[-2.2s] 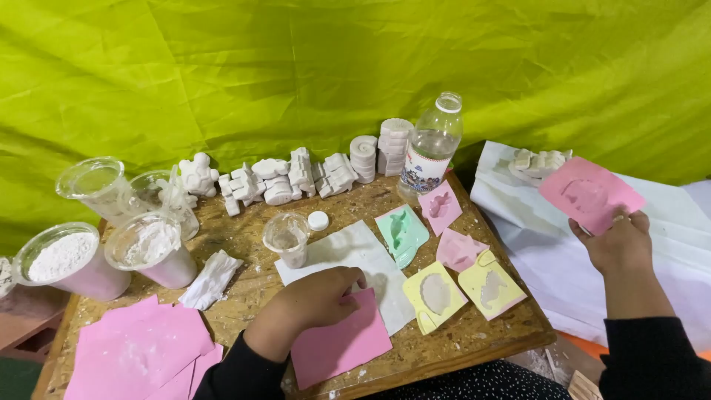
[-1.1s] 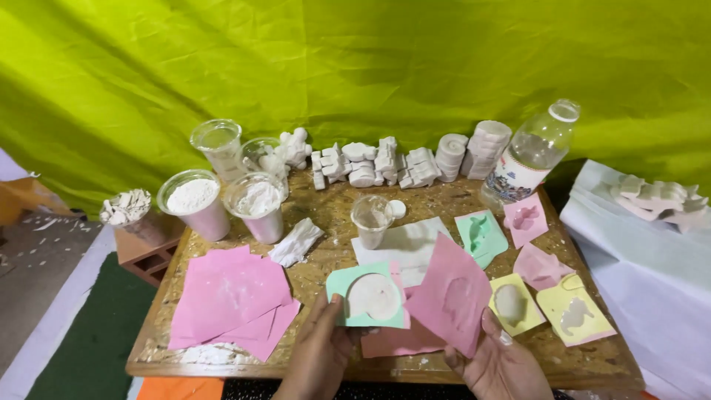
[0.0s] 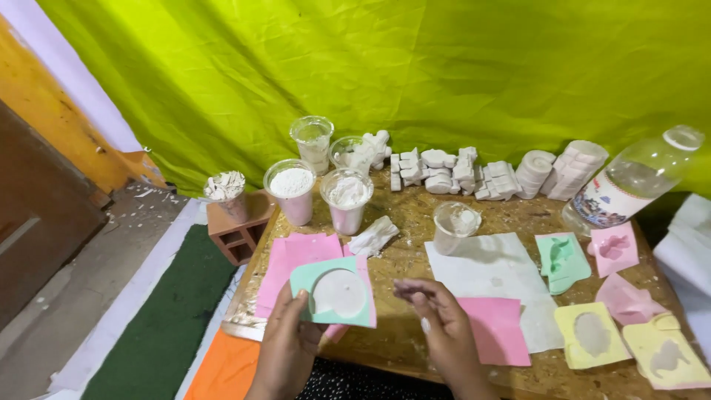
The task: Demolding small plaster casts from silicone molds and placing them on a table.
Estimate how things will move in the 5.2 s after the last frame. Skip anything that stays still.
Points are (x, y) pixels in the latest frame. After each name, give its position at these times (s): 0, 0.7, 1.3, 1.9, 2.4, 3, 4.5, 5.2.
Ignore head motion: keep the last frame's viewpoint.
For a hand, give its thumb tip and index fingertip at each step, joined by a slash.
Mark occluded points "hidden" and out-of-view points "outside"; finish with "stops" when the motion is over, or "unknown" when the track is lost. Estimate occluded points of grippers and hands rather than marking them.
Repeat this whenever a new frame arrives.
green silicone spiral shell mold: (333, 292) (517, 301) (509, 304) (502, 303) (507, 304) (510, 282) (503, 304) (501, 298)
spiral shell plaster cast: (339, 293) (518, 302) (510, 306) (508, 308) (514, 305) (524, 279) (500, 285) (495, 282)
left hand: (304, 294)/(313, 272) (517, 271)/(523, 278) (506, 273)/(500, 278) (496, 274)/(490, 275) (496, 275)/(484, 276) (498, 274)/(491, 264) (506, 290)/(491, 264) (503, 280)/(490, 261)
right hand: (414, 298)/(401, 285) (544, 315)/(536, 310) (542, 317)/(538, 318) (541, 316)/(538, 309) (540, 319)/(540, 305) (530, 321)/(515, 311) (545, 314)/(527, 320) (502, 320)/(518, 335)

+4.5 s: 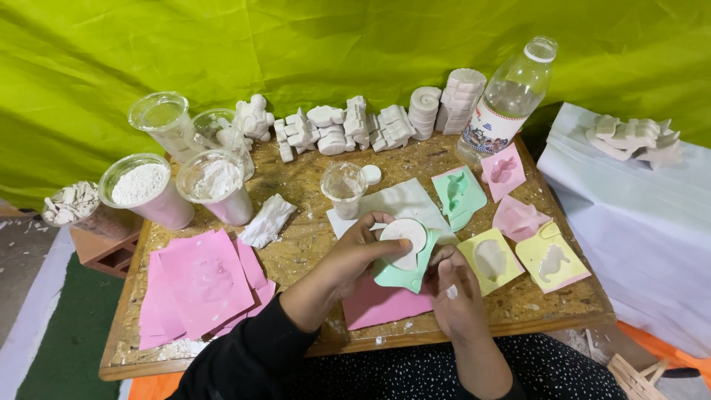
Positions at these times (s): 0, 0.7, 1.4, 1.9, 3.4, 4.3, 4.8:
green silicone spiral shell mold: (408, 260) (405, 254) (412, 260) (415, 257) (425, 257) (489, 263) (435, 266)
spiral shell plaster cast: (402, 241) (396, 240) (401, 242) (400, 246) (390, 252) (379, 240) (368, 231)
left hand: (407, 246)/(392, 221) (401, 237)/(391, 218) (405, 236)/(398, 221) (413, 253)/(405, 228) (416, 247)/(425, 261) (407, 239)/(414, 235) (384, 216)/(400, 213)
right hand: (445, 260)/(432, 268) (409, 277)/(425, 287) (418, 278)/(430, 287) (411, 283)/(417, 277) (436, 278)/(443, 264) (508, 285)/(545, 265) (475, 258)/(430, 235)

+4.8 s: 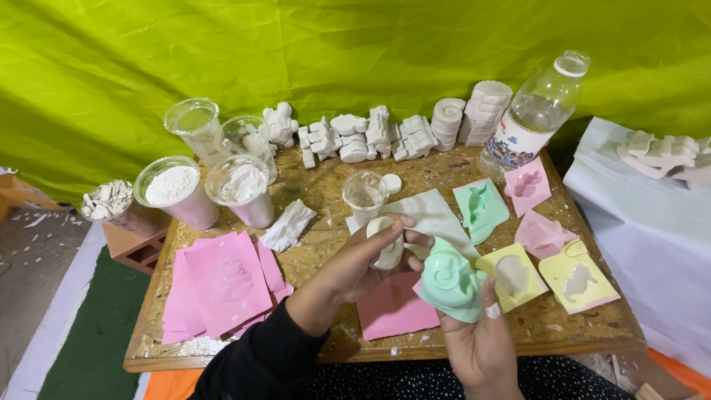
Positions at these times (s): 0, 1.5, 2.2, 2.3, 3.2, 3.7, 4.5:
green silicone spiral shell mold: (451, 280) (445, 299) (441, 291) (447, 290) (491, 254) (535, 209) (526, 200)
spiral shell plaster cast: (384, 241) (400, 256) (388, 246) (387, 247) (392, 253) stops
left hand: (401, 226)/(418, 224) (414, 243)/(428, 248) (400, 230)/(417, 228) (399, 229)/(414, 227) (404, 224)/(422, 235) (404, 222)/(426, 240) (403, 225)/(424, 244)
right hand: (493, 274)/(447, 248) (440, 298)/(461, 277) (455, 290)/(465, 271) (461, 292)/(474, 272) (494, 271)/(501, 259) (550, 212)/(550, 193) (642, 209)/(656, 195)

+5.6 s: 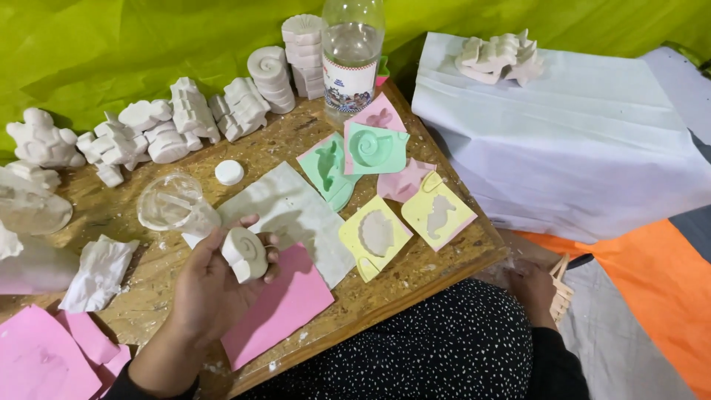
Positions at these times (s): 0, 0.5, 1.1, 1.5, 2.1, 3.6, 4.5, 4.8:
spiral shell plaster cast: (244, 253) (266, 257) (257, 257) (224, 259) (223, 244) (242, 269) (249, 269) (253, 270)
plain pink paper sheet: (276, 307) (276, 307) (276, 307) (251, 302) (207, 362) (188, 352) stops
small flat scraping stick: hidden (556, 235) (368, 340) (279, 359) (269, 327) (282, 267) (299, 274) (307, 267)
left hand: (219, 228)/(255, 221) (253, 239)/(274, 230) (236, 232)/(251, 239) (192, 229)/(221, 233) (194, 227)/(222, 211) (225, 240)/(256, 233) (235, 245)/(262, 236) (243, 245)/(266, 236)
right hand: (510, 268)/(513, 264) (559, 233)/(563, 233) (337, 325)/(333, 302) (284, 324)/(271, 322) (270, 328)/(278, 322) (291, 275)/(290, 256) (273, 275)/(286, 285) (285, 270)/(291, 280)

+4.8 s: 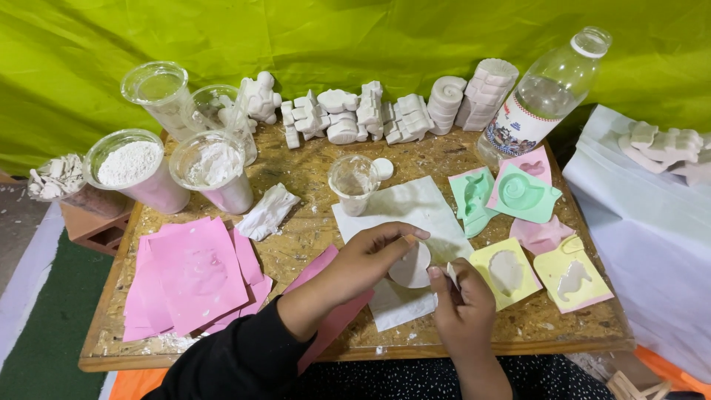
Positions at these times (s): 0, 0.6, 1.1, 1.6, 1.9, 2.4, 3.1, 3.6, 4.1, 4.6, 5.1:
spiral shell plaster cast: (410, 262) (410, 262) (410, 263) (401, 261) (400, 267) (399, 274) (399, 274) (399, 274) (399, 274) (399, 273) (390, 249)
small flat scraping stick: (453, 279) (453, 275) (454, 280) (429, 283) (416, 283) (413, 286) (412, 288) (409, 286) (414, 281) (420, 275) (418, 308)
left hand: (413, 238)/(428, 238) (412, 237)/(428, 238) (413, 237)/(428, 241) (400, 230)/(419, 236) (402, 239)/(420, 247) (406, 245)/(418, 258) (405, 245)/(415, 254) (406, 246)/(416, 256) (405, 247)/(413, 258) (408, 244)/(415, 259) (386, 220)/(409, 227)
right hand: (434, 273)/(431, 284) (434, 270)/(430, 272) (430, 269)/(441, 296) (432, 281)/(436, 279) (424, 281)/(433, 284) (422, 282)/(432, 288) (421, 283)/(433, 293) (420, 283)/(432, 292) (422, 279)/(435, 288) (427, 276)/(437, 280) (406, 307)/(394, 271)

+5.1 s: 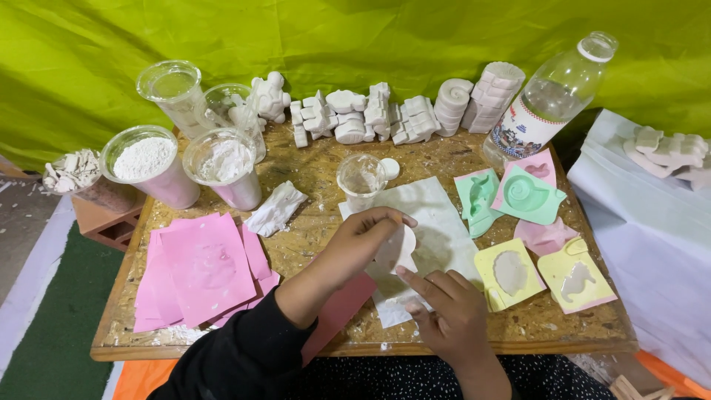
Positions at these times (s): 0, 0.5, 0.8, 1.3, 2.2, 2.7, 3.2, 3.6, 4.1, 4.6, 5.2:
spiral shell plaster cast: (396, 248) (405, 237) (394, 241) (371, 240) (363, 237) (373, 242) (385, 245) (408, 270) (437, 274) (458, 274) (426, 228)
small flat scraping stick: (422, 307) (412, 286) (457, 279) (475, 258) (440, 243) hidden hidden hidden hidden hidden hidden
left hand: (392, 219)/(414, 227) (393, 208)/(411, 211) (393, 203)/(407, 217) (370, 197)/(423, 198) (353, 198)/(404, 181) (363, 191)/(424, 194) (373, 189)/(420, 214) (410, 216)/(420, 241) (435, 246)/(435, 243) (435, 253)/(443, 255) (416, 227)/(417, 217)
right hand: (411, 306)/(399, 270) (400, 291)/(407, 254) (444, 280)/(463, 249) (458, 271)/(473, 263) (435, 268)/(441, 243) (442, 272)/(452, 256) (426, 293)/(456, 265) (393, 307)/(442, 251) (422, 300)/(460, 253) (449, 302)/(479, 252) (444, 269)/(449, 253)

